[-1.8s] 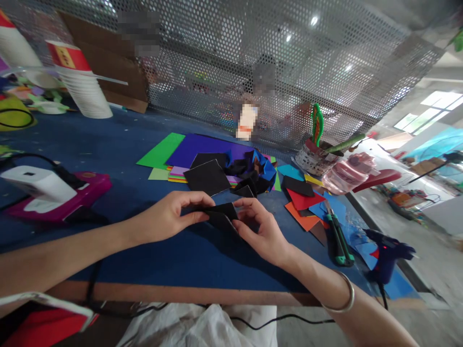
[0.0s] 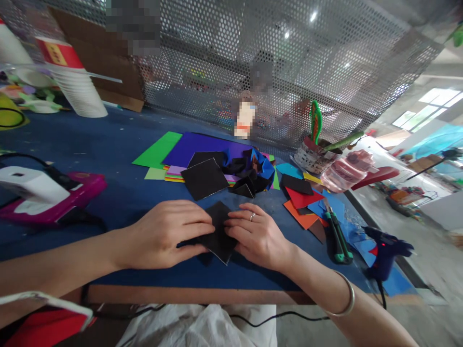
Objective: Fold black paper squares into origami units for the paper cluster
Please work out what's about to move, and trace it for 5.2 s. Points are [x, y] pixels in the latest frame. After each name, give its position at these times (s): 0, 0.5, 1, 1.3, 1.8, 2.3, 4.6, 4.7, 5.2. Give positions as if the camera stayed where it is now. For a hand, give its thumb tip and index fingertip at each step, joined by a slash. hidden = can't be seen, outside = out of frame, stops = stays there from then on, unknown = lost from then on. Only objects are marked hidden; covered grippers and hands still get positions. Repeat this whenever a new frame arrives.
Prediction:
black paper square: [219, 232] [218, 229] [219, 232] [220, 237] [223, 231] [222, 230] [228, 237] [230, 231] [224, 229]
left hand: [206, 237]/[213, 233] [209, 232]/[215, 219] [198, 231]/[214, 241] [205, 269]/[223, 247] [198, 263]/[226, 258] [200, 260]/[226, 256] [199, 263]/[223, 253] [201, 262]/[223, 253] [213, 273]/[220, 252]
right hand: [230, 235]/[224, 237] [226, 221]/[233, 234] [229, 224]/[234, 239] [230, 221]/[236, 239] [230, 219]/[236, 239] [229, 221]/[236, 239] [266, 232]/[248, 223] [260, 236]/[240, 226] [241, 261]/[228, 257]

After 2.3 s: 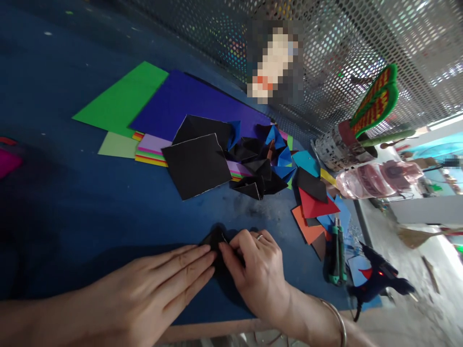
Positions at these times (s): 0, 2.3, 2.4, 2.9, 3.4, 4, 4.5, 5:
black paper square: [216, 248] [222, 252] [226, 253] [218, 244] [210, 253] [209, 254] [207, 257] [207, 258]
left hand: [184, 304]/[217, 279] [182, 300]/[214, 275] [184, 298]/[214, 275] [200, 314]/[210, 274] [178, 337]/[186, 317] [178, 323]/[201, 307] [176, 342]/[186, 312] [169, 345]/[177, 315]
right hand: [227, 240]/[232, 259] [271, 259]/[251, 246] [264, 269]/[242, 251] [237, 307]/[220, 280] [228, 303]/[212, 280] [228, 305]/[209, 280] [237, 306]/[210, 283] [238, 307]/[212, 285]

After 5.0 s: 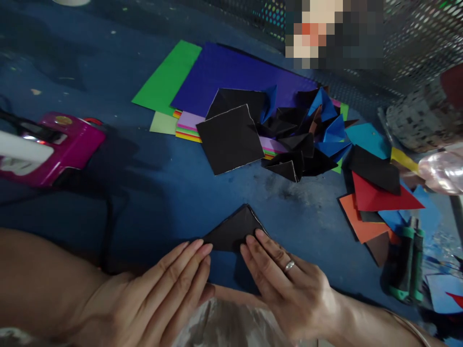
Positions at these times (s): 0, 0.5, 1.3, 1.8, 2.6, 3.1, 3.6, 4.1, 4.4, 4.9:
black paper square: [237, 230] [236, 232] [241, 226] [240, 225] [237, 231] [237, 232] [244, 222] stops
left hand: [204, 294]/[210, 272] [192, 281]/[196, 270] [222, 293]/[231, 270] [229, 303]/[226, 273] [187, 305]/[185, 277] [191, 279]/[200, 259] [211, 254]/[231, 251] [221, 264]/[235, 249] [215, 274]/[235, 258] [213, 268]/[235, 255]
right hand: [265, 284]/[240, 256] [265, 279]/[241, 251] [256, 280]/[241, 252] [255, 281]/[241, 250] [262, 281]/[243, 250] [256, 277]/[242, 250] [267, 250]/[249, 236] [245, 234]/[252, 237] [246, 235]/[252, 239] [255, 236]/[263, 242]

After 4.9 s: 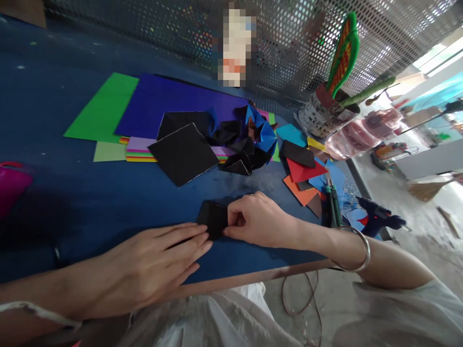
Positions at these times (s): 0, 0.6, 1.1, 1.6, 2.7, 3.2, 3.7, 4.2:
left hand: [191, 266]/[212, 253] [185, 262]/[216, 257] [190, 266]/[208, 254] [197, 265]/[214, 257] [204, 269]/[208, 257] stops
right hand: [228, 231]/[234, 232] [246, 214]/[256, 215] [222, 233]/[226, 202] [241, 223]/[234, 205] [232, 224]/[228, 205] [243, 221]/[235, 205] [252, 214]/[238, 203] [246, 238]/[218, 240]

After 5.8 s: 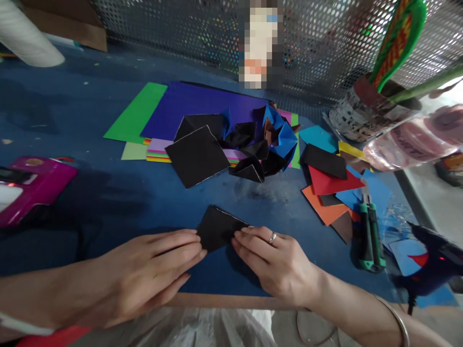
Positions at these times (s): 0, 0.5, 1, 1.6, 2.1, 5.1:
left hand: [178, 265]/[200, 263] [149, 274]/[194, 266] [210, 264]/[227, 254] [203, 265]/[217, 261] [168, 277]/[191, 275] unknown
right hand: [249, 255]/[231, 244] [248, 253]/[231, 243] [247, 253]/[230, 244] [248, 254]/[231, 245] [247, 256]/[231, 244] [248, 253]/[243, 248]

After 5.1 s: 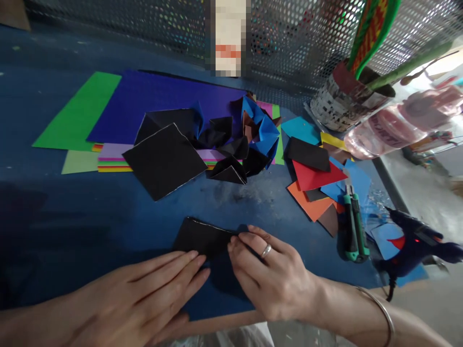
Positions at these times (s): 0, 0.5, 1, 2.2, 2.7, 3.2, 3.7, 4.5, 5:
black paper square: [203, 238] [204, 239] [209, 236] [184, 258] [174, 268] [170, 236] [168, 251] [195, 261] [189, 263]
right hand: [233, 268]/[228, 260] [251, 248]/[241, 248] [227, 239]/[222, 224] [211, 238]/[196, 250] [217, 283]/[182, 301] [226, 230]/[197, 231] [203, 272]/[178, 264] [206, 300]/[203, 275] [199, 278]/[207, 252]

